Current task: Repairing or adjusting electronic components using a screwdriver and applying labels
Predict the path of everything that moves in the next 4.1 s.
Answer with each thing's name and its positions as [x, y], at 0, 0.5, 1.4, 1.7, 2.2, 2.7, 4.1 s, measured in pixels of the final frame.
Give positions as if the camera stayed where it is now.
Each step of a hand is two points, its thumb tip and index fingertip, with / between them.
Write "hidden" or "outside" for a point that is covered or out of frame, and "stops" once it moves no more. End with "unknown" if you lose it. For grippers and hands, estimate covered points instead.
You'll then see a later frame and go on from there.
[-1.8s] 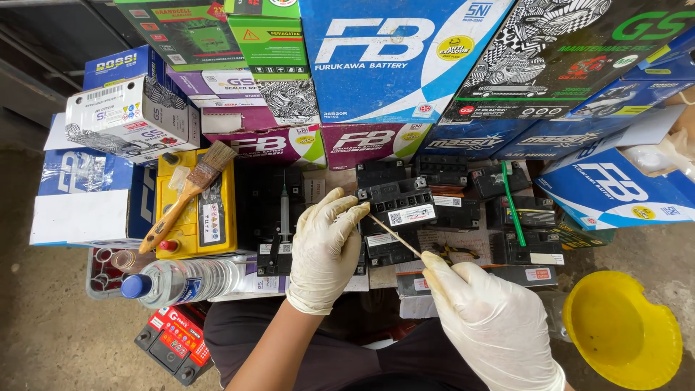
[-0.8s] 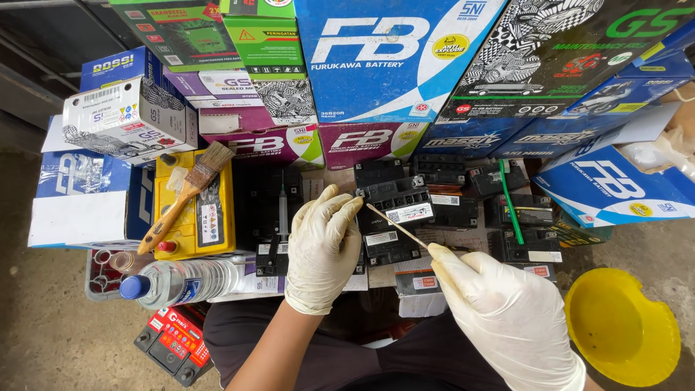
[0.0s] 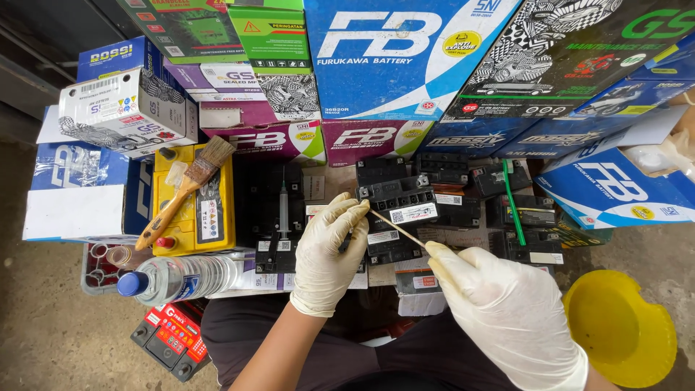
long thin screwdriver: [417, 241] [416, 249] [414, 252] [414, 249] [396, 270] [413, 269] [412, 273]
left hand: [360, 219]/[367, 205] [359, 215]/[365, 205] [359, 207]/[367, 202] [360, 206]/[367, 201] [338, 240]/[332, 234] [332, 261]/[337, 246] [335, 259]/[334, 242]
right hand: [442, 267]/[430, 245] [437, 273]/[432, 252] [432, 277]/[428, 258] [434, 274]/[431, 257] [420, 288]/[410, 271] [435, 290]/[431, 276] [435, 292]/[431, 278]

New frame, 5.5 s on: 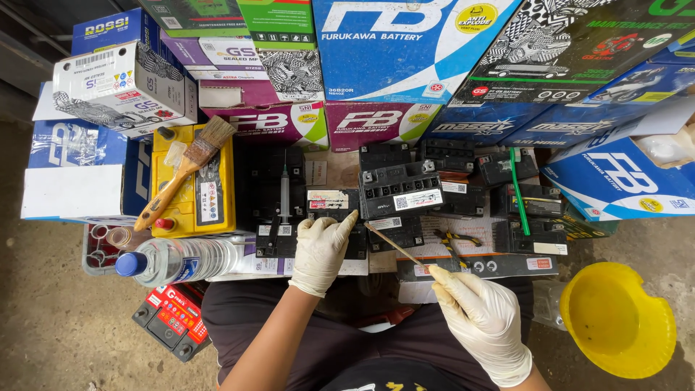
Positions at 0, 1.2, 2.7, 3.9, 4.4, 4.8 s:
long thin screwdriver: [414, 260] [444, 262] [490, 227] [482, 227] stops
left hand: [341, 227]/[356, 212] [330, 222]/[332, 200] [334, 238]/[353, 227] [326, 247]/[322, 221] [335, 239]/[329, 211] [337, 236]/[334, 209]
right hand: [438, 281]/[436, 266] [461, 282]/[462, 271] [496, 260]/[498, 239] [487, 257]/[489, 238] stops

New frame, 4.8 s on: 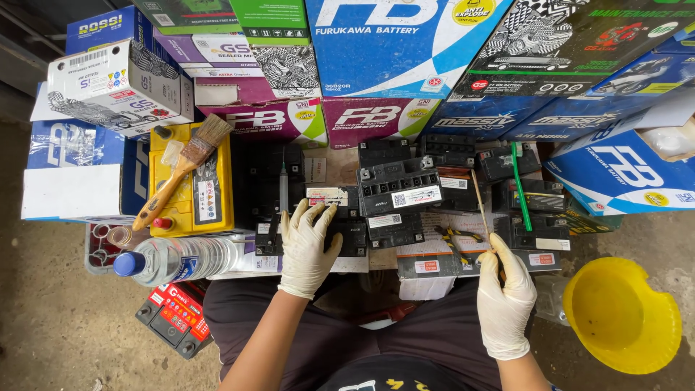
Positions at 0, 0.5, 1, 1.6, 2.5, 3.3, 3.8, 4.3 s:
left hand: [337, 234]/[333, 206] [334, 237]/[347, 224] [331, 237]/[346, 222] [334, 230]/[348, 221] [330, 231]/[342, 221] [351, 257]/[341, 235] [354, 256]/[344, 231] [346, 253]/[341, 231]

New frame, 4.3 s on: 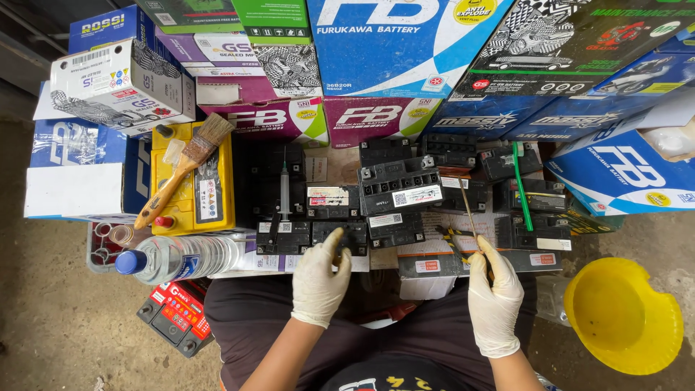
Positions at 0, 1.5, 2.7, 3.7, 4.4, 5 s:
left hand: [346, 252]/[342, 230] [331, 256]/[330, 237] [324, 233]/[318, 215] [332, 229]/[329, 210] [345, 229]/[347, 219] [344, 226]/[341, 221]

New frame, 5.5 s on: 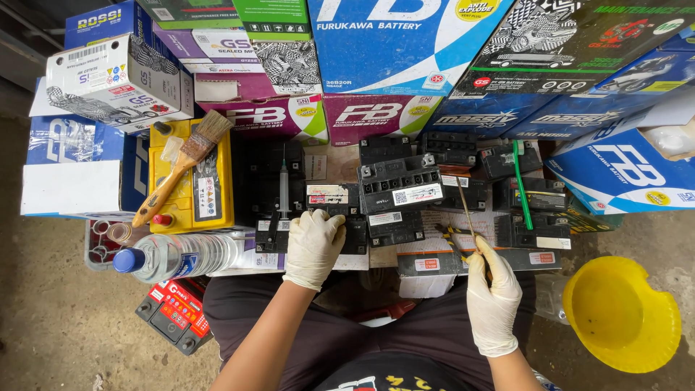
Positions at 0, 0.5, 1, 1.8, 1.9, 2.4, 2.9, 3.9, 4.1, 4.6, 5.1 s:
left hand: [342, 226]/[340, 219] [342, 228]/[340, 217] [353, 225]/[353, 219] [344, 229]/[347, 219] [341, 230]/[347, 216] [349, 232]/[350, 210] [352, 227]/[354, 212] [356, 225]/[352, 222] [355, 226]/[353, 222] [331, 232]/[330, 215] [331, 233]/[333, 215]

